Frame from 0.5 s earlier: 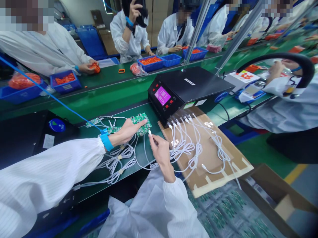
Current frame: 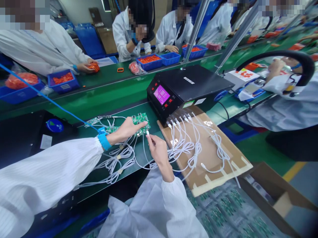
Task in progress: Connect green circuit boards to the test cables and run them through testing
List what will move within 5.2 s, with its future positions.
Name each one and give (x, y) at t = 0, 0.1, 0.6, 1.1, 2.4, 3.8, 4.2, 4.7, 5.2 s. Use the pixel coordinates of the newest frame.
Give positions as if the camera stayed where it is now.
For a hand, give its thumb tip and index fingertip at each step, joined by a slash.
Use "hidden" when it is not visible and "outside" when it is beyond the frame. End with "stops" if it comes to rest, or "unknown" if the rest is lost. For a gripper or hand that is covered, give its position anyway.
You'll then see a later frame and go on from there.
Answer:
green circuit board: (144, 122) (144, 122) (144, 121) (147, 121) (145, 125) (152, 129) (154, 131) (154, 131) (153, 128)
white test cable: (144, 165) (144, 165) (144, 165) (144, 165) (145, 160) (154, 162) stops
left hand: (148, 123)/(132, 124) (148, 122)/(132, 123) (149, 125)/(138, 124) (150, 118)/(140, 120) (151, 128)/(146, 127) (158, 131)/(161, 126) (158, 133)/(162, 128) (158, 133)/(161, 130) (157, 130)/(158, 128)
right hand: (148, 135)/(145, 139) (148, 135)/(145, 138) (150, 135)/(146, 135) (151, 136)/(147, 136) (158, 149)/(154, 146) (164, 129)/(163, 127) (165, 128)/(162, 127) (165, 127)/(161, 128) (163, 124)/(159, 125)

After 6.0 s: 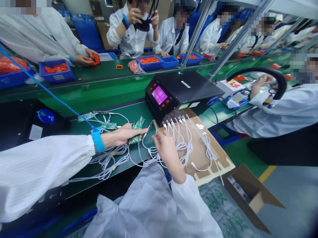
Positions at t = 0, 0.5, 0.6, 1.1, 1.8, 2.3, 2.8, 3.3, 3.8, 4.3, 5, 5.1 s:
green circuit board: (134, 138) (137, 142) (137, 141) (146, 138) (159, 134) (161, 133) (160, 134) (159, 133) (161, 132) (161, 131) (171, 127) (169, 128)
white test cable: (154, 155) (150, 158) (150, 158) (161, 152) (165, 152) (166, 152) (166, 152) (165, 153) (165, 153) (165, 152) (170, 150) (170, 150)
left hand: (151, 132)/(139, 133) (148, 138)/(143, 135) (147, 137)/(145, 134) unknown
right hand: (153, 138)/(153, 139) (159, 161)/(155, 165) (159, 161)/(155, 165) (164, 157)/(162, 156) (165, 152)/(165, 151) (167, 151)/(166, 150) (166, 152)/(165, 151) (168, 152)/(166, 150) (168, 151)/(166, 149) (168, 150)/(166, 149) (173, 148)/(173, 148) (173, 148)/(172, 147)

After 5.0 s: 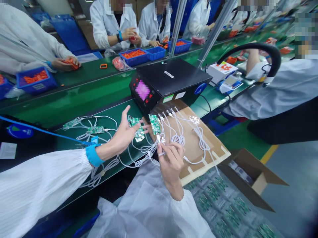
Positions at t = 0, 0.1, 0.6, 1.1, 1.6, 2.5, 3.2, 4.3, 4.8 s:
green circuit board: (155, 124) (152, 125) (152, 128) (156, 129) (157, 131) (156, 134) (157, 136) (156, 135) (155, 125)
white test cable: (155, 149) (155, 149) (158, 152) (155, 153) (155, 153) (161, 155) (160, 156) (157, 158) (153, 148)
right hand: (160, 146)/(158, 145) (159, 146)/(157, 145) (178, 148)/(173, 139) (162, 164)/(154, 161) (160, 163)/(150, 161) (169, 136)/(167, 133) (169, 133)/(167, 133) (166, 132)/(164, 132) (165, 139)/(165, 137)

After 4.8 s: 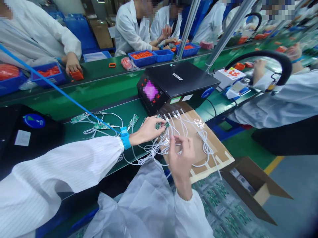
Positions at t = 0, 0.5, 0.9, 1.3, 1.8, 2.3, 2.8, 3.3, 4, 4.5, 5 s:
green circuit board: hidden hidden (157, 131) (161, 138) (163, 138) (165, 137) (165, 138) (163, 137) (171, 137) (175, 140) (173, 141)
white test cable: (187, 146) (187, 146) (184, 147) (187, 147) (186, 150) (186, 151) (186, 151) (185, 146) (185, 151) (192, 151) (188, 151)
left hand: (164, 126)/(167, 125) (160, 125)/(163, 124) (157, 125)/(163, 118) (165, 129)/(162, 117) (168, 132)/(167, 125) (170, 134)/(170, 125) (170, 136)/(171, 128) (167, 132)/(166, 129) (176, 137)/(175, 136) (181, 140)/(182, 135) (180, 142)/(183, 137)
right hand: (171, 138)/(171, 137) (156, 161)/(156, 164) (167, 164)/(166, 163) (171, 159)/(167, 157) (165, 157)/(162, 159) (164, 157)/(162, 164) (165, 156)/(163, 165) (170, 165)/(170, 158) (182, 167)/(181, 164) (190, 141)/(190, 136) (189, 140)/(188, 138)

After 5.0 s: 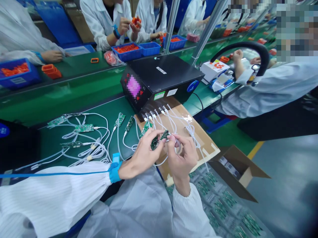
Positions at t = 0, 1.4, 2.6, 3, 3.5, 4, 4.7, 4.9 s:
green circuit board: hidden hidden (142, 131) (161, 130) (180, 133) (179, 134) (176, 138) (177, 140)
white test cable: (192, 136) (192, 136) (192, 136) (190, 139) (204, 140) (204, 140) (196, 143) (196, 143)
left hand: (164, 139)/(167, 134) (168, 139)/(168, 137) (147, 121)/(147, 119) (164, 122)/(164, 118) (186, 129)/(179, 124) (188, 132)/(177, 126) (183, 134)/(180, 130) (184, 136)/(183, 133)
right hand: (172, 137)/(171, 135) (171, 131)/(169, 131) (177, 138)/(178, 137) (180, 158)/(179, 156) (182, 153)/(182, 150) (180, 152)/(179, 149) (202, 166)/(207, 165) (209, 169)/(207, 168)

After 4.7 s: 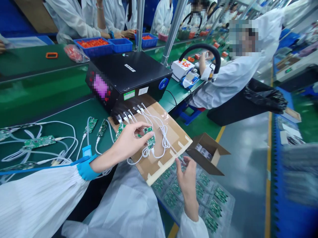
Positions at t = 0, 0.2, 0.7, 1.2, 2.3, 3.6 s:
green circuit board: (150, 138) (151, 139) (154, 140) (158, 140) (158, 143) (161, 146)
left hand: (155, 133)/(153, 129) (156, 135)/(156, 131) (169, 143)/(167, 137) (167, 136)/(167, 136) (166, 139)/(166, 138) (172, 145)/(167, 145)
right hand: (178, 159)/(182, 157) (183, 160)/(182, 159) (173, 141)/(169, 138) (169, 139)/(168, 137) (167, 141)/(166, 141) (169, 144)/(168, 144)

